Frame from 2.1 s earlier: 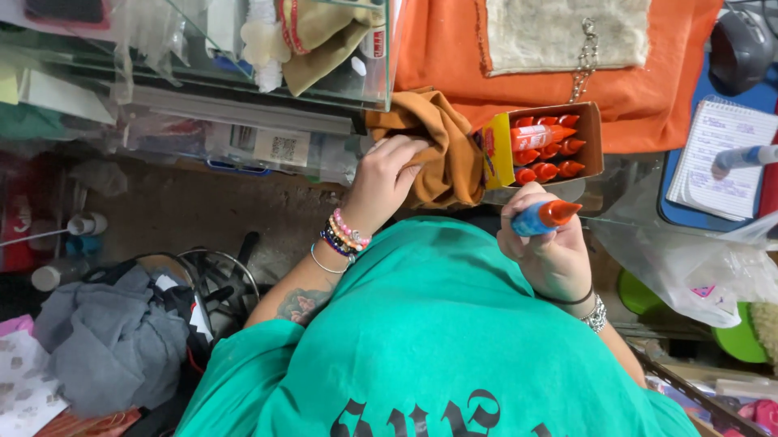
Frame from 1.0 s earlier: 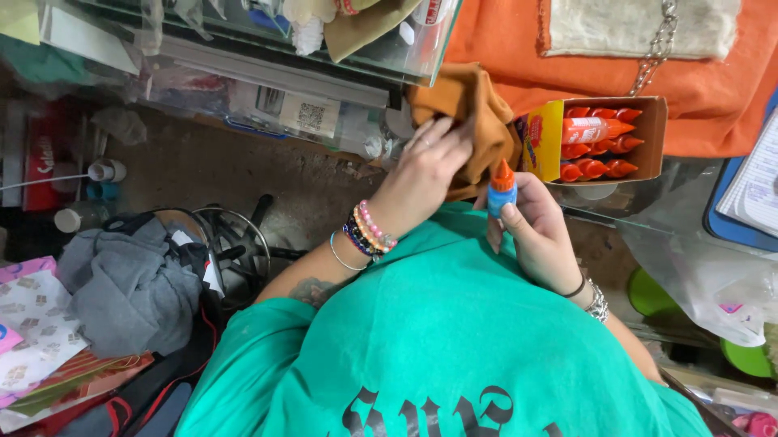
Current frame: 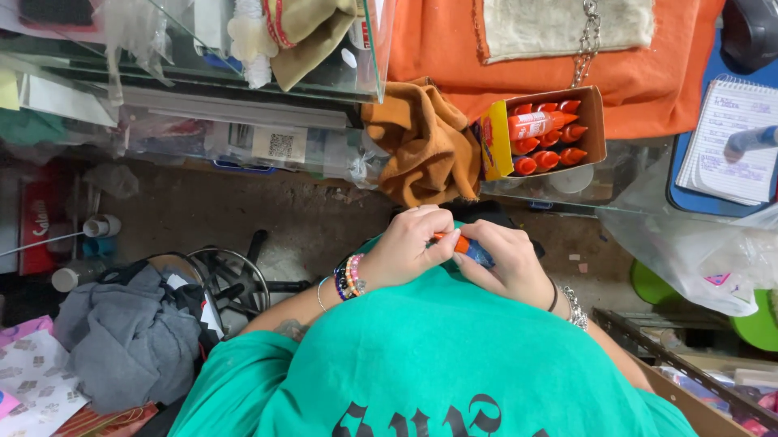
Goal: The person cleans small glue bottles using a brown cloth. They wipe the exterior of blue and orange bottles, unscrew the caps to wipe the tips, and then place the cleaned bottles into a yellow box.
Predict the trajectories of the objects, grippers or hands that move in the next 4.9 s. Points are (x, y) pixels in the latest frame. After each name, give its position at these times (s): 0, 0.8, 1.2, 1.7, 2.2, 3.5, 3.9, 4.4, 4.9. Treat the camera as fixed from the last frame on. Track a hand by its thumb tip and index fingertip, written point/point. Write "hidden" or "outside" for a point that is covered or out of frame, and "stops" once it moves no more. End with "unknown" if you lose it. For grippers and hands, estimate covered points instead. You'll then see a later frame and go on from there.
small blue glue bottle: (479, 254) (504, 243) (514, 283) (524, 277) (508, 255) (495, 263) (493, 264) (491, 252) (502, 234)
orange nozzle cap: (455, 242) (497, 228) (507, 261) (511, 256) (498, 236) (483, 241) (474, 236) (478, 228) (484, 218)
left hand: (462, 237)/(440, 245) (503, 223)/(501, 209) (506, 257)/(522, 247) (513, 266)/(509, 251) (490, 240)/(488, 229) (482, 242)/(495, 242) (475, 232)/(483, 234) (479, 254)/(500, 221) (493, 239)/(495, 199)
right hand: (454, 256)/(456, 237) (479, 241)/(497, 212) (527, 280)/(487, 271) (499, 281)/(517, 239) (498, 262)/(489, 232) (510, 256)/(468, 241) (508, 245)/(459, 258) (497, 264)/(461, 238) (476, 246)/(489, 203)

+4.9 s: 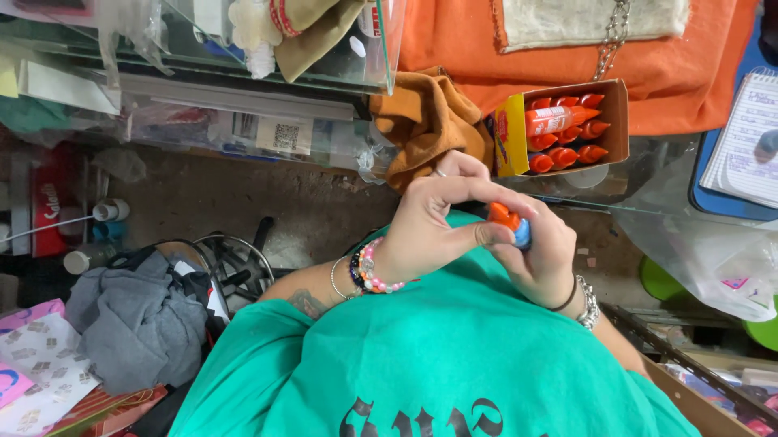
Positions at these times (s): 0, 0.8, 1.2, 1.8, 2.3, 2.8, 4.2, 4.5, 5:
small blue glue bottle: (520, 233) (510, 229) (499, 224) (505, 217) (503, 214) (500, 214) (506, 237) (503, 240) (507, 245)
orange nozzle cap: (503, 217) (490, 214) (479, 217) (488, 212) (477, 201) (478, 209) (477, 223) (476, 224) (482, 228)
left hand: (515, 242)/(517, 198) (504, 238)/(510, 203) (505, 254)/(476, 205) (503, 234)/(503, 195) (494, 223)/(499, 180) (483, 228)/(494, 192) (490, 246)/(495, 202) (487, 246)/(493, 206) (493, 250)/(501, 208)
right hand: (492, 245)/(507, 200) (494, 251)/(491, 198) (467, 240)/(487, 196) (481, 225)/(506, 196) (484, 221)/(506, 193) (477, 217)/(501, 191) (487, 231)/(501, 220) (488, 233)/(496, 225) (491, 232)/(499, 231)

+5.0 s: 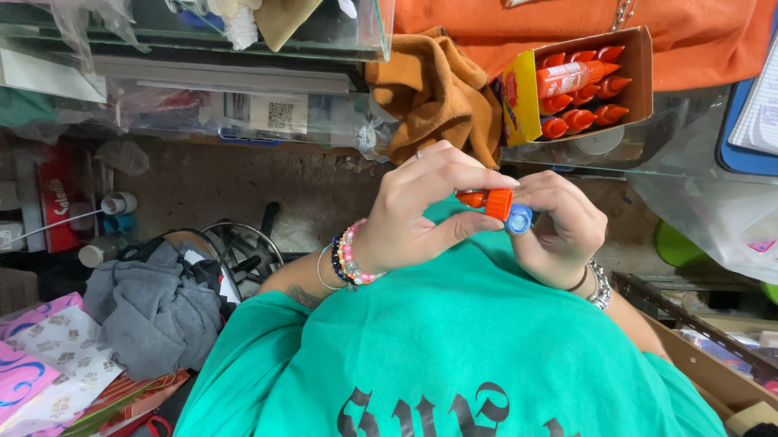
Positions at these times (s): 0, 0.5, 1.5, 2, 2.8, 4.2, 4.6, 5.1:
small blue glue bottle: (518, 220) (519, 207) (525, 202) (532, 200) (568, 207) (528, 219) (521, 231) (564, 216)
orange nozzle cap: (491, 203) (492, 191) (497, 184) (499, 189) (495, 188) (496, 200) (498, 198) (538, 187)
left hand: (504, 226)/(512, 180) (495, 206)/(512, 167) (505, 206)/(516, 162) (508, 210)/(517, 168) (494, 210)/(509, 175) (506, 220)/(510, 183) (505, 222)/(515, 185) (549, 207)/(560, 171)
right hand: (501, 206)/(509, 205) (501, 203)/(514, 191) (512, 202)/(517, 192) (516, 210)/(521, 188) (558, 218)/(552, 201) (523, 212)/(523, 198) (517, 222)/(519, 205) (557, 221)/(558, 195)

